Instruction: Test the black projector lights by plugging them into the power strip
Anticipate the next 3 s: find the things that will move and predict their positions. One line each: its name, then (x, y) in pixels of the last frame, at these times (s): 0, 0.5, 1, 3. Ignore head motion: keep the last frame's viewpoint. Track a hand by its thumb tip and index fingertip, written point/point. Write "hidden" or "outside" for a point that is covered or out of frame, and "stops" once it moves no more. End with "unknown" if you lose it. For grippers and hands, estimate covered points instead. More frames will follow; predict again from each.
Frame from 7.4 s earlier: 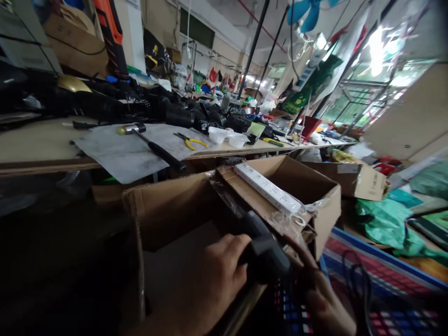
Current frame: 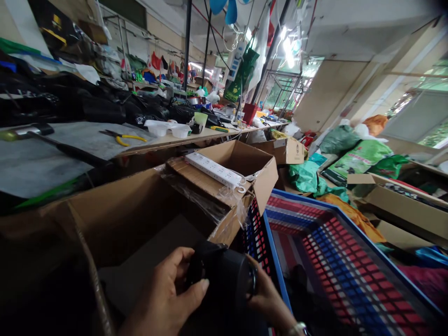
black projector light with power cord: (223, 280) (176, 240) (180, 215) (182, 196)
right hand: (242, 294)/(245, 260) (240, 250)/(236, 249) (234, 171)/(231, 169) (220, 168)/(221, 166)

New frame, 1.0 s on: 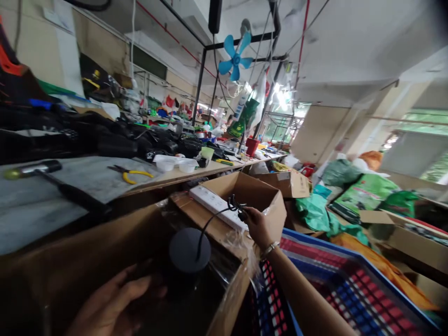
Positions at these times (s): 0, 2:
black projector light with power cord: (181, 275) (183, 242)
left hand: (155, 283)/(147, 264) (158, 259)/(156, 246)
right hand: (243, 213)/(239, 210) (226, 205)/(227, 203)

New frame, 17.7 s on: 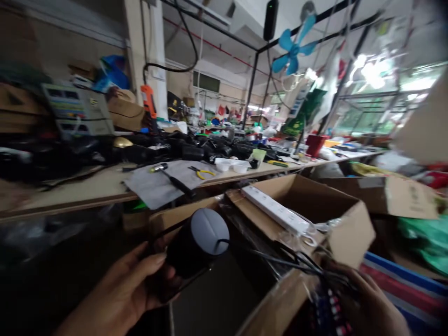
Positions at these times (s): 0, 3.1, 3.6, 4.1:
black projector light with power cord: (195, 247) (222, 239) (277, 312) outside
left hand: (169, 262)/(165, 243) (211, 242)/(205, 228) unknown

